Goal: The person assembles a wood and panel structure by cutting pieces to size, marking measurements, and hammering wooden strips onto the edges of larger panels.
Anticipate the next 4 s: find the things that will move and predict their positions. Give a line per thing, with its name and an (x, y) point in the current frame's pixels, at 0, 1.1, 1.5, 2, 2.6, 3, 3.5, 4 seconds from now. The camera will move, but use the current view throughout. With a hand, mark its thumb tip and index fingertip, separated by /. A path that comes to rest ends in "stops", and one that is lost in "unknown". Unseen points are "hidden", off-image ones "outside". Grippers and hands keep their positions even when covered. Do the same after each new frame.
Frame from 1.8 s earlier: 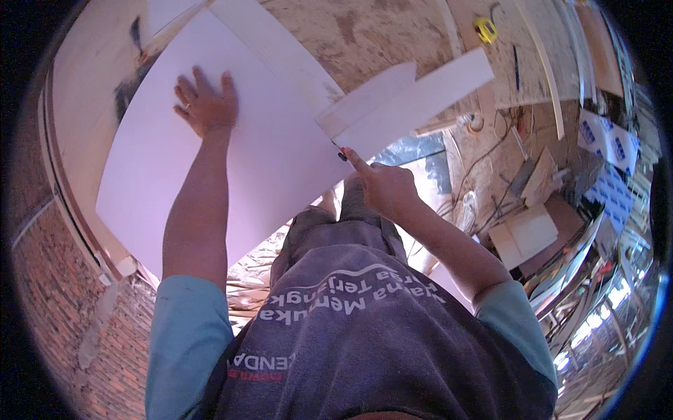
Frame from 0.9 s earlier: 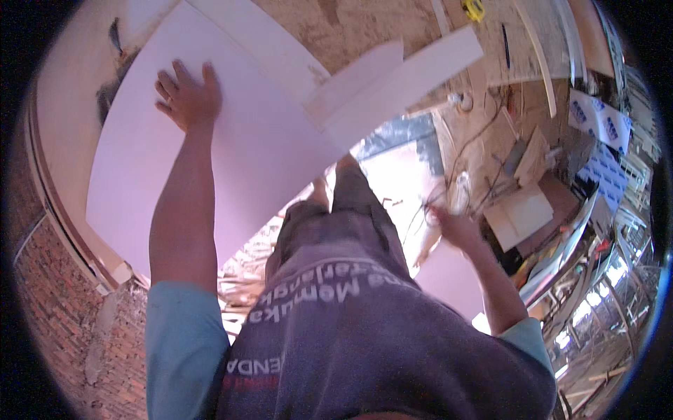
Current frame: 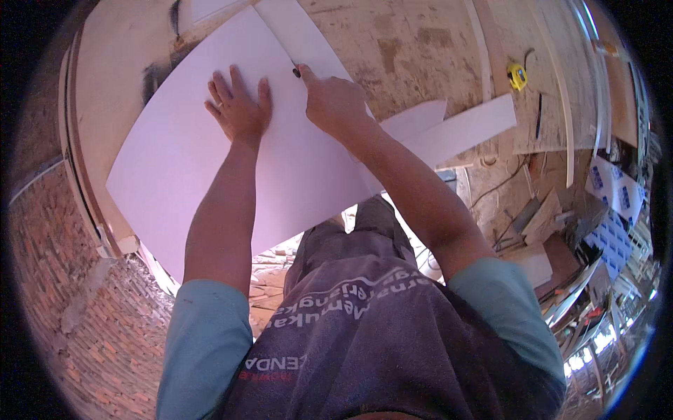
red utility knife: (300, 71) (446, 170) (514, 143) (403, 140) (358, 94) (343, 85) (418, 105) (528, 109)
long white panel strip: (457, 135) (446, 150) (495, 123) (531, 100) stops
short narrow white strip: (407, 124) (407, 124) (407, 124) (398, 131) (468, 48) stops
wide white strip with blue-printed back: (309, 50) (309, 50) (309, 50) (309, 50) (309, 50) (315, 56) (367, 59) (530, 61)
right hand: (319, 96)/(308, 71) (427, 173)/(433, 174) (488, 139)/(493, 140) (415, 142)/(413, 125) (352, 114)/(358, 98) (342, 105)/(353, 97) (389, 109)/(403, 111) (503, 99)/(513, 114)

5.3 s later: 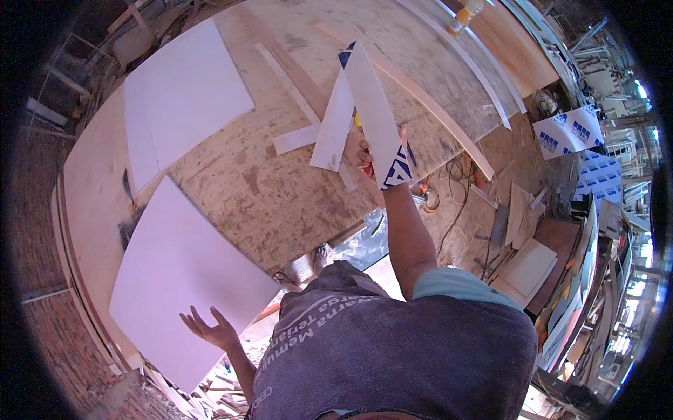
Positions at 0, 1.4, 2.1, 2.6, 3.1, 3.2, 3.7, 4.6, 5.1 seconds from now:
large white panel with blue-printed back: (187, 278) (187, 278) (186, 280) (185, 286) (189, 280) (190, 279) (191, 300) (203, 303) (201, 295)
wide white strip with blue-printed back: (335, 118) (342, 102) (338, 124) (341, 114) stops
left hand: (210, 307)/(191, 305) (215, 324)/(197, 324) (212, 357)/(196, 360) (192, 384)/(187, 395) (168, 365)/(179, 368) (165, 360)/(178, 364) (178, 382)/(194, 387) (271, 380)/(279, 369) (271, 368)/(288, 361)
right hand: (406, 130)/(370, 129) (331, 148)/(347, 132) (329, 184)/(334, 165) (282, 289)/(281, 271) (280, 271)/(282, 268) (280, 268)/(281, 264) (276, 273)/(277, 267) (199, 236)/(198, 223) (278, 321)/(283, 327)

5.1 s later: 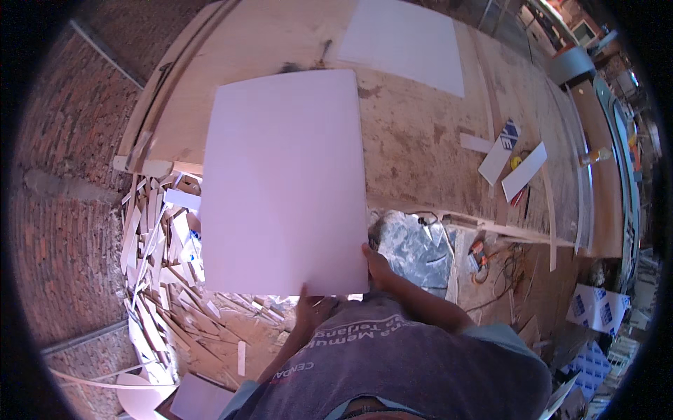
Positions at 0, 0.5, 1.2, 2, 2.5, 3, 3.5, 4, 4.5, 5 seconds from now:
large white panel with blue-printed back: (286, 178) (300, 169) (285, 174) (281, 170) (284, 181) stops
red utility knife: (518, 195) (518, 195) (518, 195) (513, 213) (496, 151) (274, 56) (261, 58) (262, 59) (275, 65) (291, 73)
left hand: (298, 286)/(315, 294) (222, 239)/(211, 248) (257, 272)/(267, 291) (292, 153)/(268, 147) (295, 106)/(269, 100) (300, 105)/(271, 99) (301, 105)/(273, 100) unknown
right hand: (365, 244)/(354, 256) (363, 242)/(372, 237) (371, 165)/(378, 169) (510, 203)/(514, 198) (494, 163)/(495, 155) (283, 65)/(276, 59) (267, 63)/(263, 63) (266, 65)/(265, 67) (281, 71)/(280, 74) (302, 81)/(296, 78)

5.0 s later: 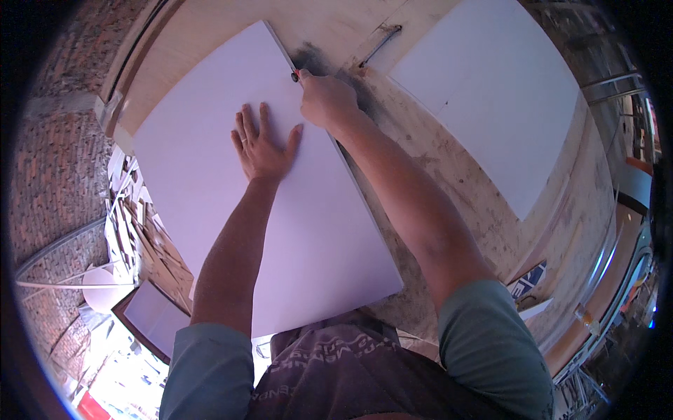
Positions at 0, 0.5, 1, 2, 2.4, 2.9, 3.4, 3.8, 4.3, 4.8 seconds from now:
red utility knife: (298, 77) (325, 126) (357, 186) (400, 281) (413, 310) (328, 107) (264, 27) (281, 48) (362, 198) (401, 285)
right hand: (312, 94)/(309, 79) (341, 150)/(337, 124) (371, 212)/(368, 182) (410, 309)/(410, 280) (423, 331)/(421, 308) (342, 132)/(338, 100) (275, 36)/(270, 21) (294, 63)/(289, 51) (380, 232)/(374, 198) (414, 312)/(412, 285)

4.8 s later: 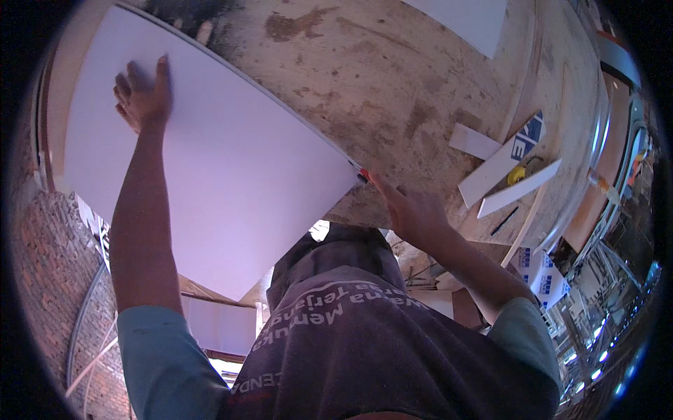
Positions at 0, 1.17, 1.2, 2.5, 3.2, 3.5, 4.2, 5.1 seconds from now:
large white panel with blue-printed back: (191, 155) (189, 139) (188, 136) (196, 127) (131, 254) (48, 251) outside outside
red utility knife: (363, 174) (444, 167) stops
left hand: (167, 61)/(128, 62) (188, 254)/(198, 247) (189, 253)/(196, 245) (178, 244)/(184, 228) (105, 393)/(88, 346) unknown
right hand: (391, 203)/(374, 169) (329, 116)/(338, 112) (332, 113)/(341, 110) (385, 205)/(405, 185) (301, 381)/(269, 402) (355, 403)/outside outside (501, 208)/(516, 180)

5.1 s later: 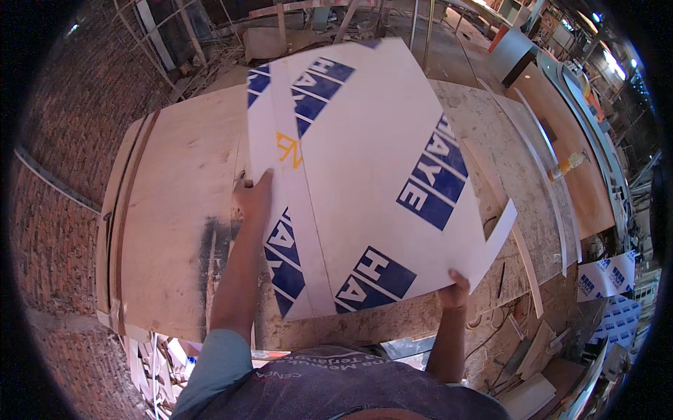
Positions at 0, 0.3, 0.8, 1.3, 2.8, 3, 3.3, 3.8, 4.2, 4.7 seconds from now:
large white panel with blue-printed back: (357, 178) (363, 196) (358, 156) (344, 144) (344, 144) (344, 144) (343, 141) (353, 143) (355, 141) (357, 139)
left hand: (268, 174)/(261, 184) (293, 173)/(281, 181) (282, 138)/(266, 134) (262, 297)/(257, 299) (270, 259)/(265, 257) (276, 212)/(265, 204) (270, 196)/(252, 191) (279, 186)/(260, 186) (287, 187)/(269, 191) (296, 192)/(272, 199)
right hand: (452, 273)/(457, 251) (437, 280)/(438, 263) (417, 214)/(414, 212) (396, 309)/(386, 297) (495, 384)/(496, 378) (439, 207)/(441, 203) (414, 192)/(428, 186) (412, 188)/(426, 185) (406, 188)/(418, 186) (415, 190)/(427, 188)

